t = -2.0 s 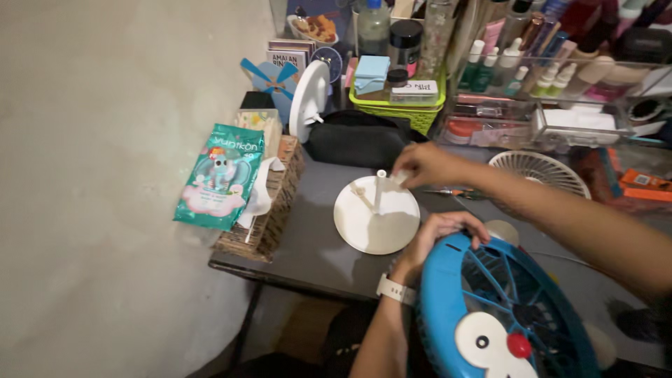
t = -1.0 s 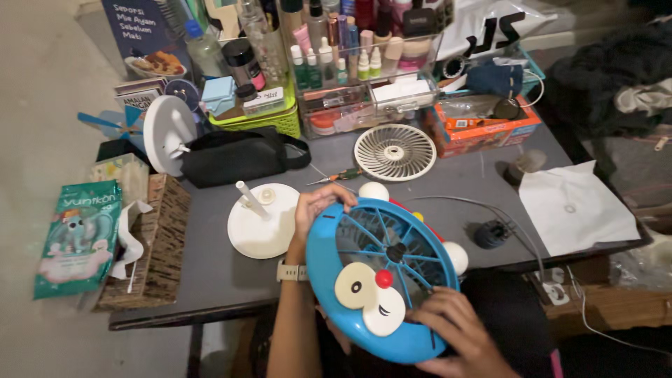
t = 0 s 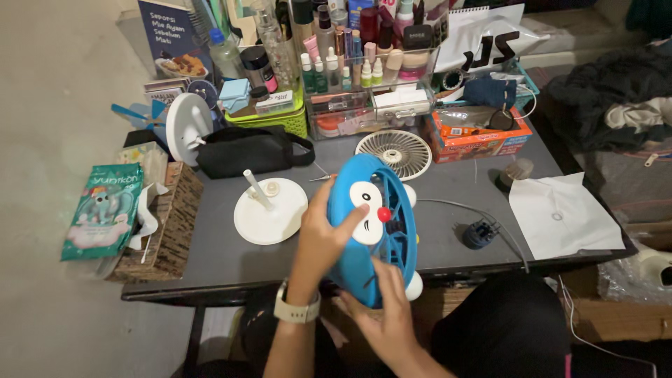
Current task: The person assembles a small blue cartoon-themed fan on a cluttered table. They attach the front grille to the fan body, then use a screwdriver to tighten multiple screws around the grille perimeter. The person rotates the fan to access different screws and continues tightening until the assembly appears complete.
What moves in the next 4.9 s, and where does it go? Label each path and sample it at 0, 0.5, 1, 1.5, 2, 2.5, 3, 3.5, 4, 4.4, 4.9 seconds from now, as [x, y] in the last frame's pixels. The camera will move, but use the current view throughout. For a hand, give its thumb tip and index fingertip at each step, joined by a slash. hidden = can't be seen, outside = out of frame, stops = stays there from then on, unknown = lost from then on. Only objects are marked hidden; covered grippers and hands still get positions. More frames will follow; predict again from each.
blue cartoon fan: [373, 231] [359, 224] [361, 228] [377, 247] [393, 268] [392, 270] [388, 272] [377, 273] [379, 266] [382, 265] [377, 259]
orange and dark green screwdriver: [323, 177] [323, 177] [323, 177] [323, 177] [323, 177] [323, 177] [323, 177] [323, 177] [340, 184] [406, 154] [464, 227]
left hand: [365, 207]/[339, 177] [331, 197]/[326, 179] [316, 208]/[316, 185] [344, 198]/[344, 189] [383, 206]/[387, 191] [395, 218]/[394, 192] [390, 220]/[388, 200] [371, 220]/[370, 199] [371, 212]/[369, 192] [374, 211]/[369, 192] [369, 205]/[363, 183]
right hand: [344, 296]/[367, 258] [413, 253]/[416, 237] [406, 234]/[433, 206] [427, 274]/[470, 231] [446, 341]/[483, 305] [517, 264]/[531, 238] [484, 244]/[500, 219] [384, 182]/[382, 169] [346, 188]/[344, 180] [409, 149]/[410, 145] [474, 246]/[465, 224]

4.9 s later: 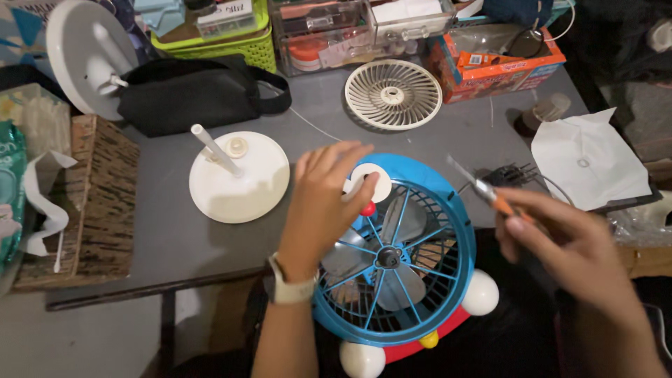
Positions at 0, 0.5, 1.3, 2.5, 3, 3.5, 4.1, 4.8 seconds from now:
blue cartoon fan: [392, 255] [381, 246] [382, 243] [381, 239] [381, 241] [378, 246] stops
orange and dark green screwdriver: [506, 207] [500, 241] [468, 259] hidden hidden hidden hidden hidden
left hand: [377, 179]/[367, 148] [391, 270]/[385, 249] [391, 272]/[389, 246] [399, 262]/[411, 221] [404, 257]/[415, 230] [398, 254]/[408, 230] [405, 253]/[400, 223] [407, 258]/[398, 232]
right hand: [510, 227]/[498, 198] [504, 246]/[504, 228] [471, 284]/[464, 253] [457, 281]/[429, 266] [426, 306]/[401, 222] [465, 277]/[436, 262] [460, 272]/[406, 218] [429, 281]/[412, 232]

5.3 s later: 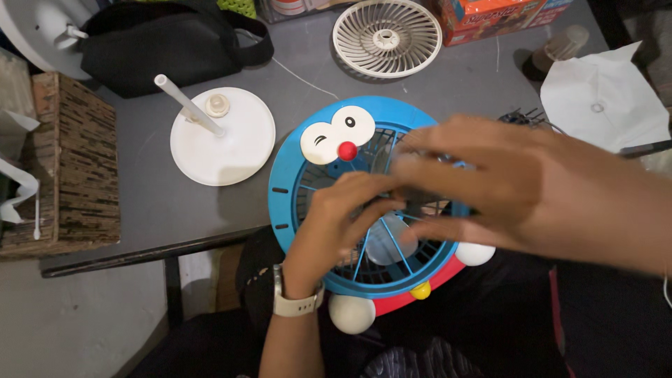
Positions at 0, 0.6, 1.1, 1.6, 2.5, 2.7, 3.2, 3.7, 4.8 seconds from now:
orange and dark green screwdriver: [418, 194] [425, 174] [422, 197] [422, 192] [429, 178] [427, 179] [421, 182] [419, 200] [413, 201]
left hand: [397, 210]/[400, 180] [396, 208]/[397, 182] [390, 215]/[398, 190] [402, 217]/[399, 176] [393, 210]/[388, 196] [394, 211]/[393, 195] [388, 218]/[387, 191] [387, 215]/[385, 199] [385, 207]/[389, 195]
right hand: [421, 242]/[406, 173] [455, 228]/[404, 201] [409, 222]/[389, 207] [415, 215]/[384, 191] [424, 229]/[396, 203] [401, 207]/[393, 180] [403, 202]/[418, 148] [430, 200]/[430, 160] [417, 198]/[439, 181]

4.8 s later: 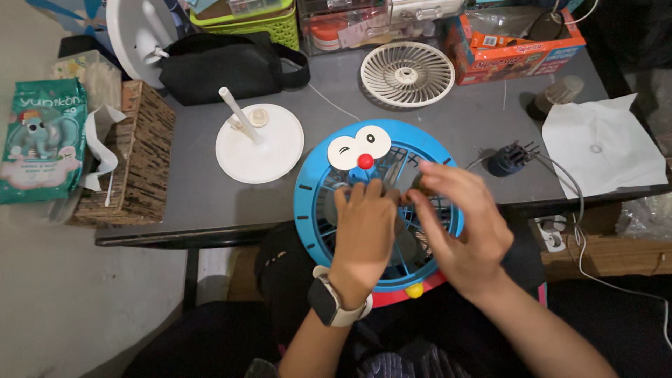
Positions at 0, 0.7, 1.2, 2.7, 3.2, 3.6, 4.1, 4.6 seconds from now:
blue cartoon fan: [380, 212] [383, 211] [380, 213] [394, 210] stops
orange and dark green screwdriver: [413, 194] [429, 194] [485, 181] [442, 130] [467, 130] [504, 203] [403, 212] [408, 206]
left hand: [391, 210]/[396, 200] [393, 209]/[396, 198] [399, 215]/[392, 204] [289, 120]/[291, 120] [284, 125]/[284, 111] [374, 226]/[376, 207] stops
right hand: [416, 194]/[433, 179] [430, 208]/[428, 187] [507, 178]/[522, 149] [478, 129]/[466, 130] [509, 132]/[500, 127] [544, 192]/[550, 173] [409, 229]/[416, 191] [413, 219]/[417, 184]

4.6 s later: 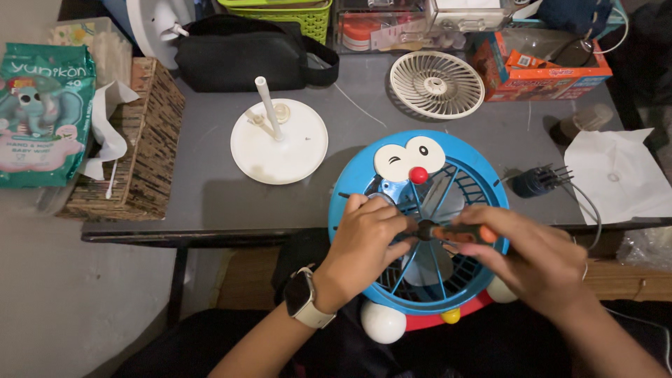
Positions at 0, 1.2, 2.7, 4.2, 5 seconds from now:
orange and dark green screwdriver: [457, 233] hidden hidden [456, 237] [432, 241]
left hand: [414, 245]/[411, 232] [417, 237]/[424, 218] [412, 252]/[412, 231] [414, 241]/[411, 221] [417, 240]/[416, 210]
right hand: [460, 246]/[471, 211] [428, 236]/[447, 218] [498, 281]/[426, 261] [462, 278]/[417, 254] [432, 270]/[411, 228]

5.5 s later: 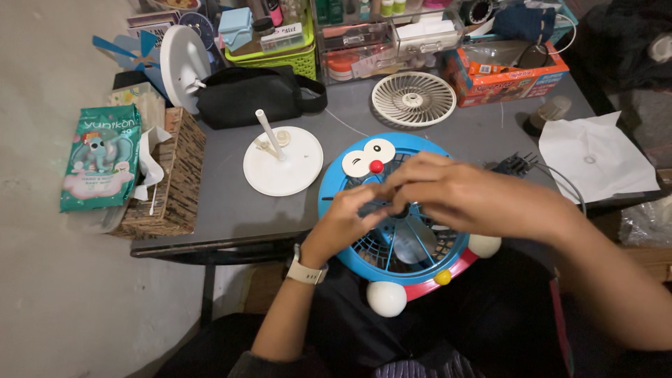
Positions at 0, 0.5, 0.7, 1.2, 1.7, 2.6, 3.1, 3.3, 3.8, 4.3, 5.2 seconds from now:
orange and dark green screwdriver: [399, 206] [402, 205] [405, 210] [401, 201] [400, 197] [396, 198] [398, 197] [398, 199] [398, 205] [407, 201] [402, 191]
left hand: [391, 216]/[392, 192] [396, 219]/[399, 194] [391, 217]/[391, 193] [397, 221]/[400, 196] [408, 222]/[394, 194] [381, 225]/[387, 206] [391, 220]/[390, 210] [390, 219]/[390, 206] [391, 222]/[392, 208] [396, 221]/[395, 204] [385, 226]/[388, 204]
right hand: [419, 218]/[396, 209] [407, 219]/[388, 195] [411, 223]/[393, 208] [401, 217]/[380, 193] [392, 211]/[394, 193] [394, 207]/[373, 171] [402, 211]/[389, 182] [395, 213]/[391, 180] [403, 202]/[399, 182] [400, 208]/[397, 188] [398, 207]/[395, 168]

